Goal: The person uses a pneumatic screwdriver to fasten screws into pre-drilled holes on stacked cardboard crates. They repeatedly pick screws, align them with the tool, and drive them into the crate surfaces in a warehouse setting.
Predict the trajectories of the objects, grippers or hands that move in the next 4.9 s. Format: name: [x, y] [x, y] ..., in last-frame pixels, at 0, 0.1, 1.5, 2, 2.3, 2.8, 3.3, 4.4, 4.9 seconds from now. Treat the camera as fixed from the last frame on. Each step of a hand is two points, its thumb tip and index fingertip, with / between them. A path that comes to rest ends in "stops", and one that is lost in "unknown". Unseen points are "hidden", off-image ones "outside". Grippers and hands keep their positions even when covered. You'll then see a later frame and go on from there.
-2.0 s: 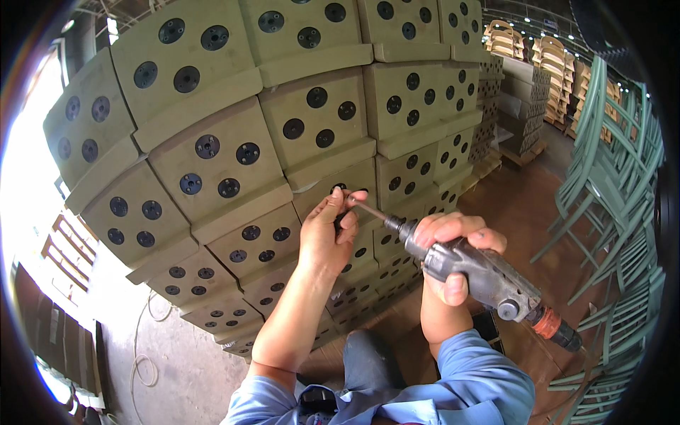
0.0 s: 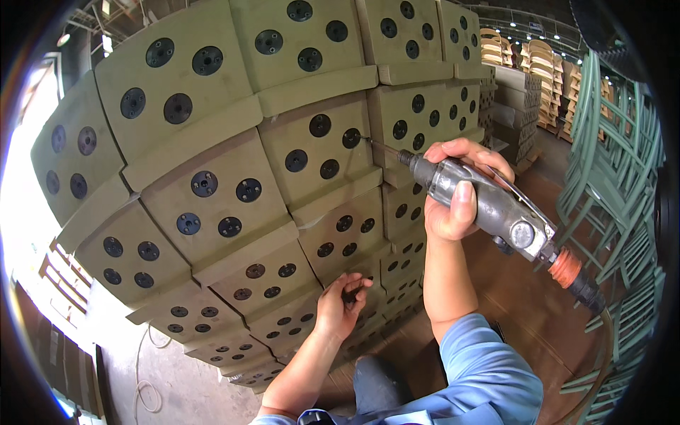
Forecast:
pneumatic screwdriver: [491, 206] [491, 206] [508, 324] [519, 311] [517, 306] [504, 231] [493, 197] [468, 168] [478, 354]
handful of black screws: [350, 294] [350, 295] [340, 263] [360, 244] [364, 240] [363, 177] [360, 166] [345, 299] [316, 308]
left hand: [342, 277]/[357, 278] [344, 278]/[358, 279] [325, 240]/[345, 248] [340, 216]/[361, 226] [346, 207]/[367, 221] [356, 149]/[373, 146] [352, 139]/[365, 136] [345, 281]/[353, 281] [303, 295]/[310, 291]
right hand: [463, 189]/[490, 153] [462, 186]/[491, 151] [490, 347]/[516, 283] [501, 337]/[524, 274] [493, 333]/[521, 272] [483, 226]/[511, 181] [460, 178]/[488, 138] [415, 148]/[443, 120] [457, 377]/[482, 310]

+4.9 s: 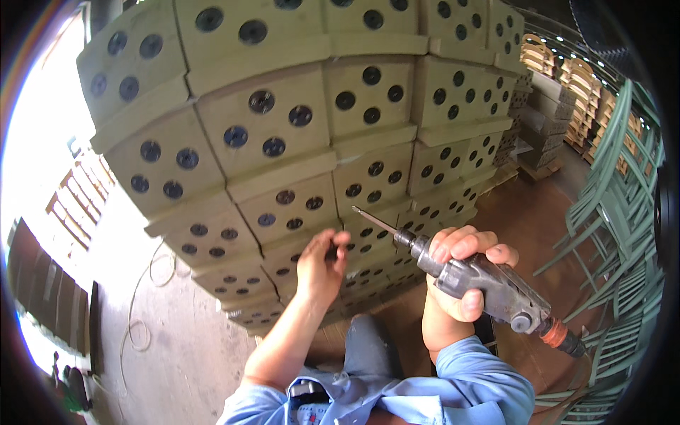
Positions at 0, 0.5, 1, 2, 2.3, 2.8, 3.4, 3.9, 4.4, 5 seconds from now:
pneumatic screwdriver: [492, 289] [463, 371] [458, 352] [341, 286] [339, 287] [353, 279] [337, 261] [335, 254] [335, 248] [336, 242]
handful of black screws: [331, 252] [311, 266] [308, 257] [299, 190] [300, 190] [302, 219] [293, 238] [304, 261] [307, 268] [310, 273]
left hand: [322, 237]/[329, 234] [299, 237]/[308, 239] [299, 226]/[307, 231] [287, 162]/[302, 154] [287, 163]/[304, 154] [290, 191]/[303, 184] [281, 225]/[297, 215] [297, 241]/[309, 236] [300, 246]/[311, 242] [302, 256]/[312, 253]
right hand: [472, 310]/[498, 248] [435, 385]/[471, 336] [425, 374]/[454, 323] [296, 268]/[321, 226] [295, 270]/[319, 229] [300, 260]/[329, 219] [290, 244]/[316, 206] [289, 233]/[312, 198] [291, 228]/[311, 196] [294, 227]/[317, 188]

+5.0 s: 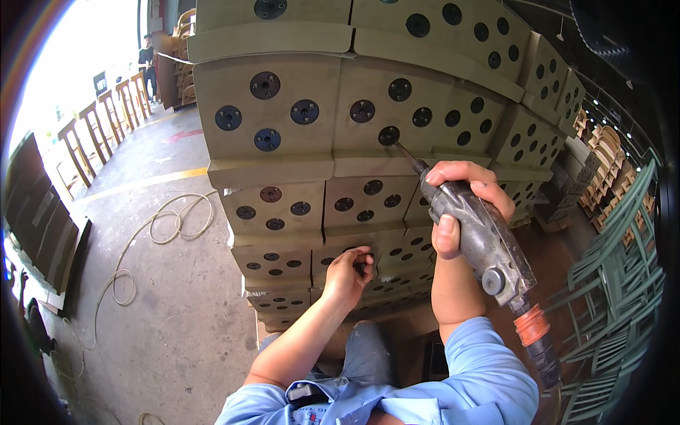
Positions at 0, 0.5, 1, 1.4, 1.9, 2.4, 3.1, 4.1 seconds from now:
pneumatic screwdriver: [481, 238] [469, 239] [464, 244] [472, 243] [505, 319] [525, 316] [480, 277] [471, 236]
black plastic disc: [362, 110] [362, 110] [362, 110] [362, 110] [362, 110] [362, 110] [362, 110] [372, 128]
handful of black screws: [359, 268] [358, 269] [350, 268] [344, 259] [353, 220] [364, 218] hidden hidden
left hand: [355, 249]/[366, 249] [358, 247]/[370, 249] [351, 240]/[364, 246] [339, 227]/[352, 238] [342, 190]/[359, 195] [363, 176]/[377, 191] [374, 130]/[389, 124] [359, 172]/[360, 173]
right hand: [437, 217]/[480, 189] [424, 217]/[468, 194] [420, 221]/[466, 192] [424, 221]/[470, 192] [471, 343]/[524, 287] [493, 339]/[534, 287] [417, 257]/[484, 211] [414, 212]/[471, 168]

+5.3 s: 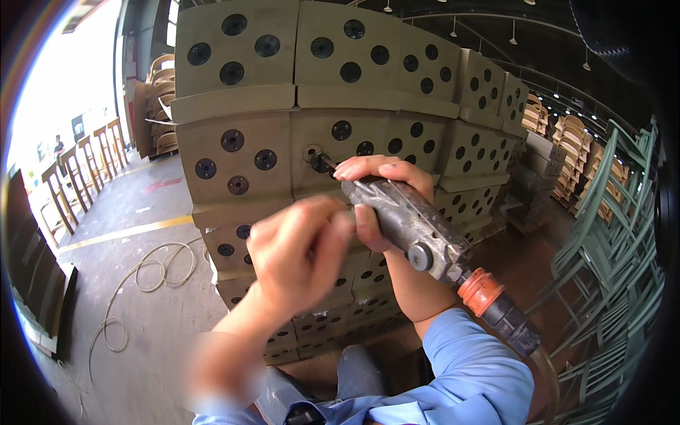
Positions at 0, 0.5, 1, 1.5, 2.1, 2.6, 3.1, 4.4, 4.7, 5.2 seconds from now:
pneumatic screwdriver: [412, 223] [403, 220] [402, 214] [401, 220] [405, 235] [422, 223] [418, 225] [411, 243] [408, 244] [406, 244]
left hand: [361, 216]/[340, 208] [406, 258]/[382, 262] [412, 256]/[381, 264] [403, 262]/[384, 264] [395, 292]/[388, 292] [420, 280]/[407, 297] [328, 178]/[299, 181] [310, 176]/[317, 145] [312, 174]/[314, 150] [316, 172]/[313, 162]
right hand: [351, 205]/[383, 168] [353, 192]/[394, 158] [360, 191]/[400, 157] [358, 202]/[398, 168] [358, 213]/[405, 171] [380, 194]/[416, 159] [367, 204]/[409, 166] [363, 228]/[399, 186] [362, 230]/[400, 187] [359, 231]/[402, 191]

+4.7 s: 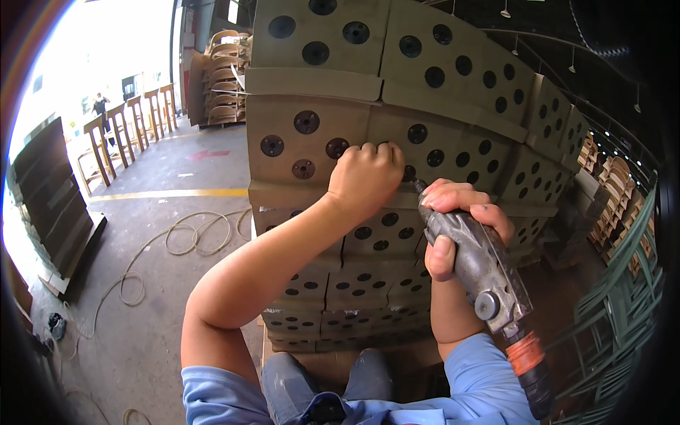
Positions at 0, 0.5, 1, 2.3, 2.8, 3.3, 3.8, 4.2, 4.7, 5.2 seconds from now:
pneumatic screwdriver: [478, 266] [477, 265] [475, 268] [474, 273] [471, 276] [472, 273] [475, 267] [468, 266] [463, 253] [455, 248]
left hand: [379, 172]/[386, 149] [384, 171]/[383, 161] [379, 170]/[382, 150] [385, 174]/[374, 166] [368, 164]/[365, 162] [368, 160]/[372, 155] [364, 154]/[368, 151] [367, 153]/[370, 154] [370, 151]/[370, 153] [366, 148]/[364, 151]
right hand: [435, 243]/[483, 207] [433, 242]/[485, 212] [429, 246]/[481, 215] [425, 249]/[473, 226] [422, 251]/[469, 227] [421, 251]/[468, 227] [427, 250]/[474, 215] [419, 243]/[465, 216] [422, 230]/[459, 200] [410, 222]/[448, 199]

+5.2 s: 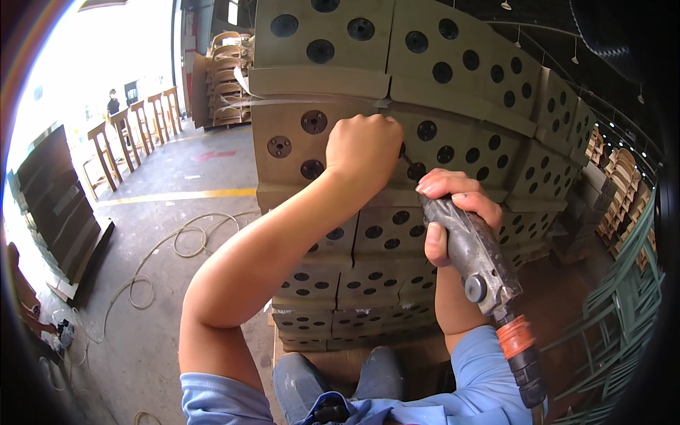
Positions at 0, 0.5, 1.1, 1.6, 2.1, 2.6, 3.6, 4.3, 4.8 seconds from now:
pneumatic screwdriver: [471, 249] [511, 311] [529, 348] [525, 342] [527, 339] [536, 341] [536, 273] [533, 266] [531, 265]
left hand: [377, 147]/[375, 150] [339, 266]/[339, 277] [383, 287]/[392, 285] [386, 273]/[395, 277] [396, 281]/[401, 295] [411, 285]/[400, 302] [446, 169]/[458, 175] stops
right hand: [425, 223]/[463, 199] [480, 322]/[523, 272] [508, 370]/[531, 320] [502, 359]/[523, 320] [506, 365]/[523, 318] [514, 363]/[524, 331] [501, 266]/[547, 236] [506, 267]/[542, 226] [496, 256]/[543, 226]

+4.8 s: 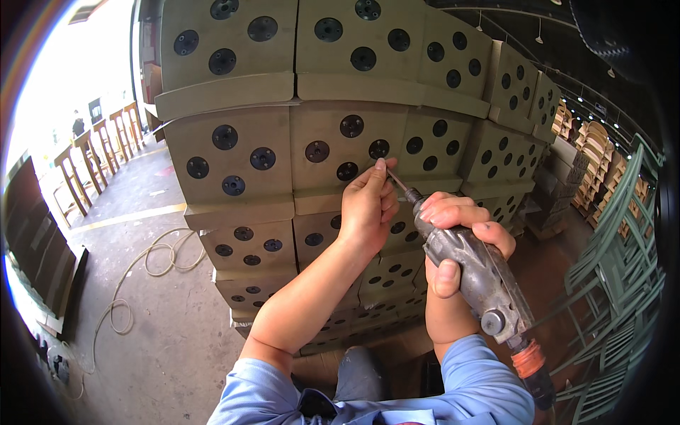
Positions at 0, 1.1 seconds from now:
pneumatic screwdriver: [476, 276] [461, 262]
left hand: [379, 162]/[395, 164] [362, 208]/[374, 218]
right hand: [431, 267]/[490, 228] [410, 238]/[450, 214]

